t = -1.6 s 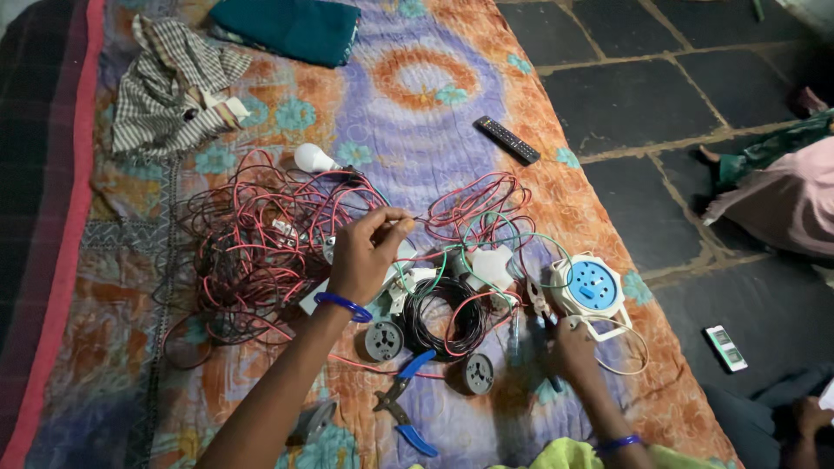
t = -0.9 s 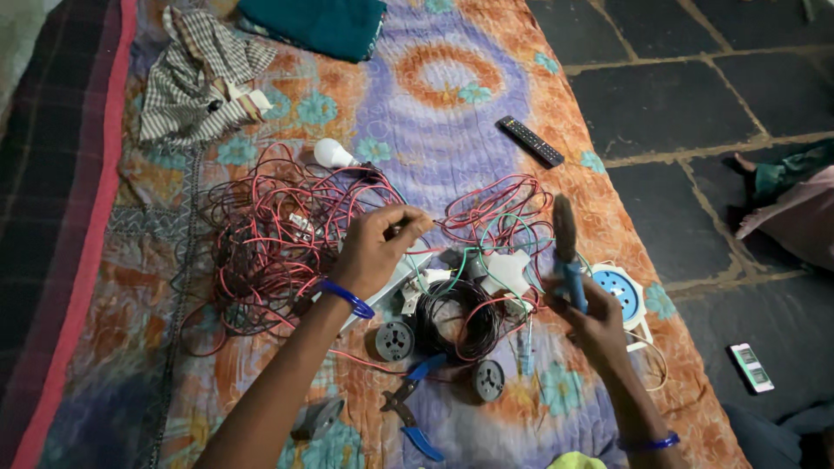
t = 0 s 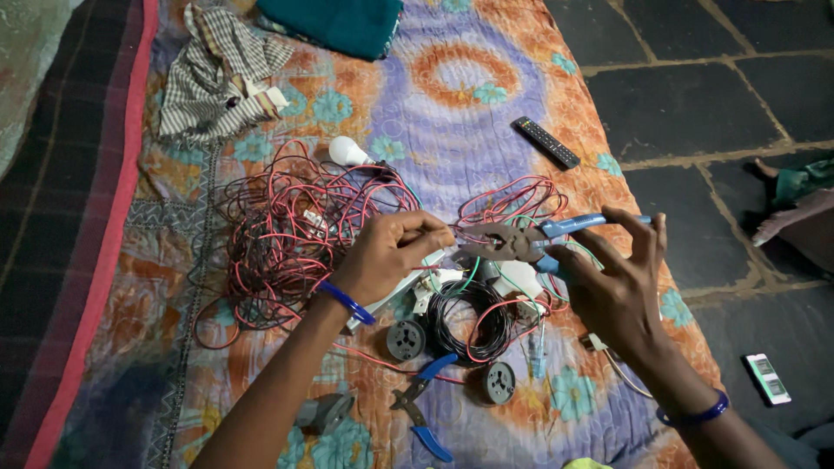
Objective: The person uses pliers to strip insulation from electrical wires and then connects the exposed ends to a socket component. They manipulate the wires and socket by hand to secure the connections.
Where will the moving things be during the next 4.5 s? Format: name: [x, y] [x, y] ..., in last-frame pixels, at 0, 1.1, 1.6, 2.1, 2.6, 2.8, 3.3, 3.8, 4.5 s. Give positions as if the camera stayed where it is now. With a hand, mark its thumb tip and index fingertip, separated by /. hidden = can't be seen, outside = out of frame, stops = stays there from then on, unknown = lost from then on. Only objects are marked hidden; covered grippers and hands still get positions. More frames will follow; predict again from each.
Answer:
large blue-handled combination pliers: [545, 244] [545, 266] [566, 287] [554, 236] [541, 244] [541, 248] [543, 250] [553, 254] [563, 302]
left hand: [448, 240]/[450, 242] [443, 237]/[444, 227] [413, 219]/[419, 213] [422, 224]/[423, 226] [435, 237]/[437, 244] [437, 239]/[441, 245] [441, 239]/[445, 238] [443, 236]/[448, 234] [448, 242]/[456, 232]
right hand: [563, 263]/[552, 250] [563, 291]/[552, 267] [604, 312]/[583, 318] [578, 285]/[565, 256] [585, 284]/[556, 257] [582, 279]/[559, 256] [596, 285]/[570, 260] [592, 288]/[582, 264] [610, 340]/[595, 336]

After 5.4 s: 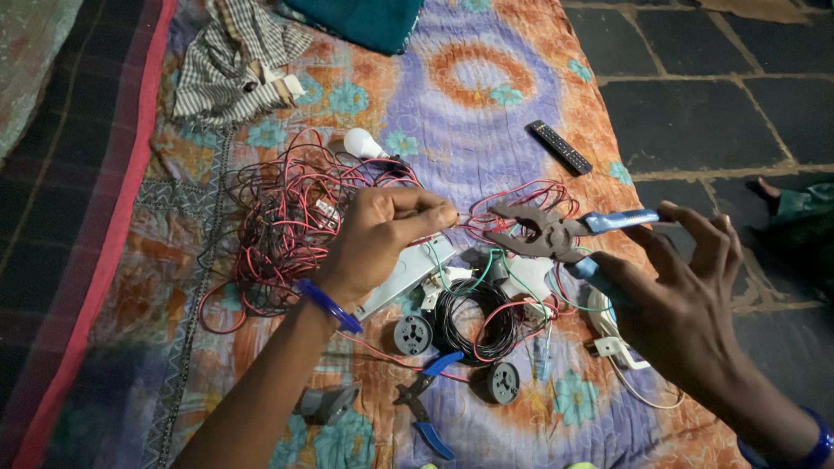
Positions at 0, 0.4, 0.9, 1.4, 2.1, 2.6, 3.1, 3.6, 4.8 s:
large blue-handled combination pliers: [576, 242] [570, 245] [572, 251] [578, 275] [577, 302] [585, 249] [569, 249] [568, 254] [608, 303]
left hand: [447, 217]/[455, 218] [455, 226]/[463, 227] [461, 228]/[466, 229] [462, 228]/[468, 222] [460, 238]/[469, 227] [437, 217]/[443, 218] [454, 229]/[462, 227] [456, 232]/[464, 232] [412, 201]/[421, 194]
right hand: [599, 280]/[595, 268] [616, 281]/[594, 262] [625, 288]/[599, 265] [604, 316]/[593, 295] [630, 348]/[606, 337] [603, 292]/[599, 265] [602, 282]/[588, 264] [613, 287]/[590, 265] [665, 350]/[655, 344]

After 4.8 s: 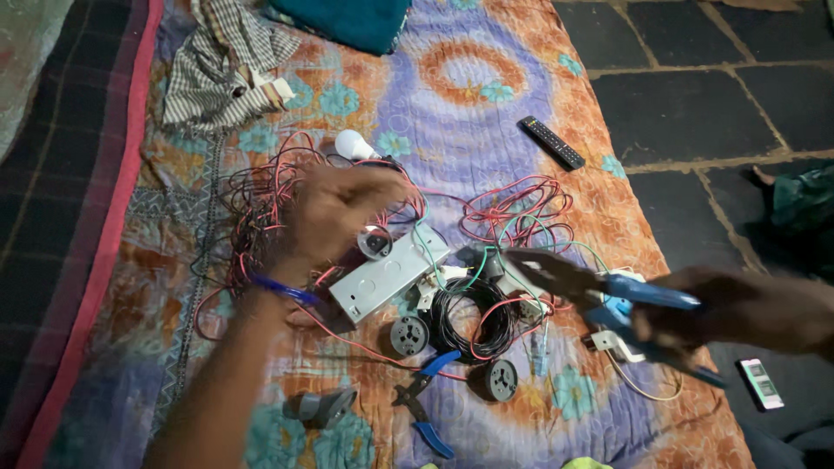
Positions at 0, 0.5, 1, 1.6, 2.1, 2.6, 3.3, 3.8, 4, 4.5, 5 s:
large blue-handled combination pliers: [602, 294] [585, 327] [573, 347] [574, 380] [574, 380] [574, 380] [566, 326] [585, 304] [570, 268] [536, 240] [525, 239]
small bundle of red and black wire: [517, 212] [516, 206] [521, 205] [521, 201] [524, 202] [528, 195] [526, 202] [523, 206] [518, 205] stops
left hand: [400, 197]/[409, 190] [430, 214]/[435, 211] [467, 224]/[474, 220] [465, 231]/[460, 223] [469, 254]/[482, 236] [480, 248]/[486, 234] [470, 225]/[471, 214] [439, 207]/[436, 198] [426, 203]/[424, 194] [427, 218]/[427, 209] [432, 233]/[432, 223]
right hand: [658, 339]/[648, 334] [582, 345]/[582, 341] [562, 321]/[569, 296] [494, 251]/[488, 239] [500, 254]/[504, 252] [495, 239]/[501, 242] [542, 362]/[571, 329] [571, 332]/[572, 331] [558, 311]/[552, 305] [533, 262]/[545, 267] [545, 261]/[543, 254]

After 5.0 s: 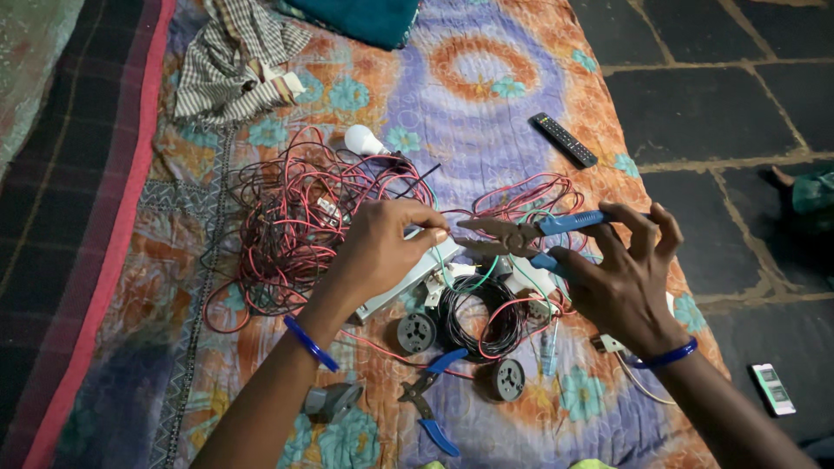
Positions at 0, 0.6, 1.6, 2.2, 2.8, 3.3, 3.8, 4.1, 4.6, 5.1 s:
large blue-handled combination pliers: [538, 241] [536, 245] [539, 288] [579, 250] [539, 241] [535, 245] [538, 247] [539, 271] [552, 282] [596, 256]
left hand: [444, 233]/[444, 223] [442, 239]/[442, 227] [437, 232]/[443, 227] [414, 210]/[415, 199] [435, 229]/[434, 219] [437, 232]/[438, 220] [434, 225]/[437, 217] [435, 224]/[441, 216] [446, 232]/[452, 225] [412, 217]/[415, 210]
right hand: [559, 264]/[556, 257] [557, 264]/[561, 255] [579, 336]/[555, 335] [595, 312]/[579, 284] [574, 274]/[553, 259] [580, 274]/[554, 257] [577, 290]/[564, 262] [573, 328]/[554, 306] [613, 304]/[613, 333] [645, 319]/[633, 307]

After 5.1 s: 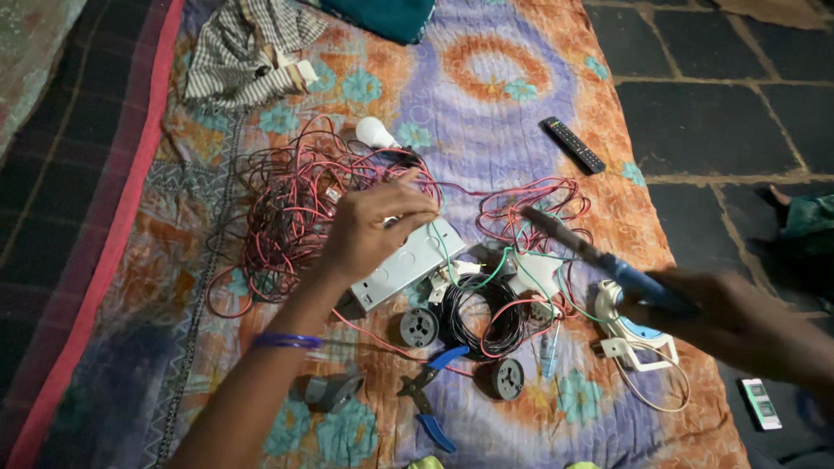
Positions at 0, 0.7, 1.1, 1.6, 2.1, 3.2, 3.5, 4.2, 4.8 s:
large blue-handled combination pliers: [605, 262] [551, 238] [550, 241] [551, 240] [553, 242] [627, 273] [603, 292] [590, 363] [590, 363]
left hand: [428, 214]/[431, 207] [453, 228]/[455, 217] [454, 231]/[458, 216] [453, 230]/[455, 217] [456, 231]/[455, 216] [405, 210]/[408, 202] [423, 202]/[424, 188] [469, 219]/[470, 210] [478, 238]/[477, 236]
right hand: [653, 326]/[641, 313] [604, 278]/[572, 256] [608, 276]/[570, 251] [609, 280]/[573, 250] [608, 283]/[575, 252] [678, 322]/[672, 327] [613, 320]/[605, 328] [567, 306]/[569, 291] [485, 275]/[486, 254]

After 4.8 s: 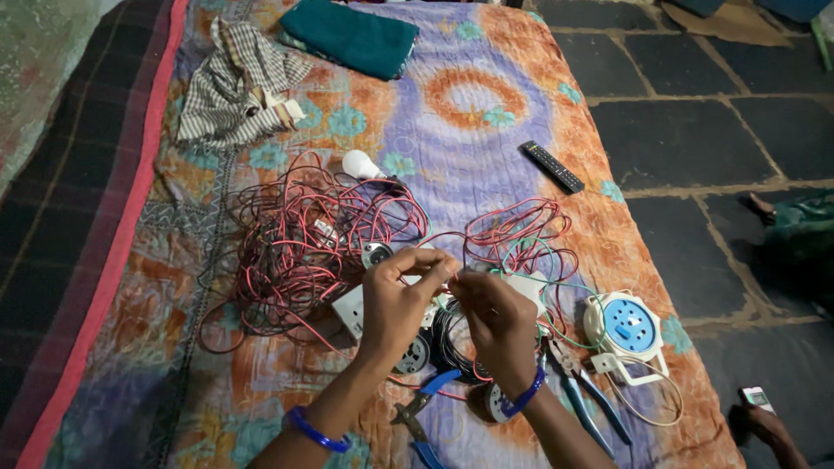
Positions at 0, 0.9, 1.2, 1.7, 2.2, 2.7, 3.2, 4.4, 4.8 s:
small bundle of red and black wire: [516, 236] [511, 239] [511, 240] [509, 239] [510, 238] [509, 237] [508, 236] [499, 238] [500, 239]
round grey socket with black centre: [377, 255] [378, 262] [377, 265] [392, 277] [385, 267] stops
left hand: [451, 264]/[451, 261] [372, 261]/[357, 245] [367, 256]/[371, 246] [400, 275]/[398, 259] [412, 297]/[409, 304] [418, 322]/[424, 330] [382, 281]/[381, 286] [425, 282]/[425, 284] [406, 275]/[414, 274]
right hand: [462, 298]/[461, 278] [564, 294]/[561, 282] [518, 311]/[517, 303] [446, 345]/[443, 341] [449, 319]/[444, 319] [440, 312]/[436, 300] [437, 298]/[438, 292] [445, 303]/[440, 305] [445, 306]/[443, 300]

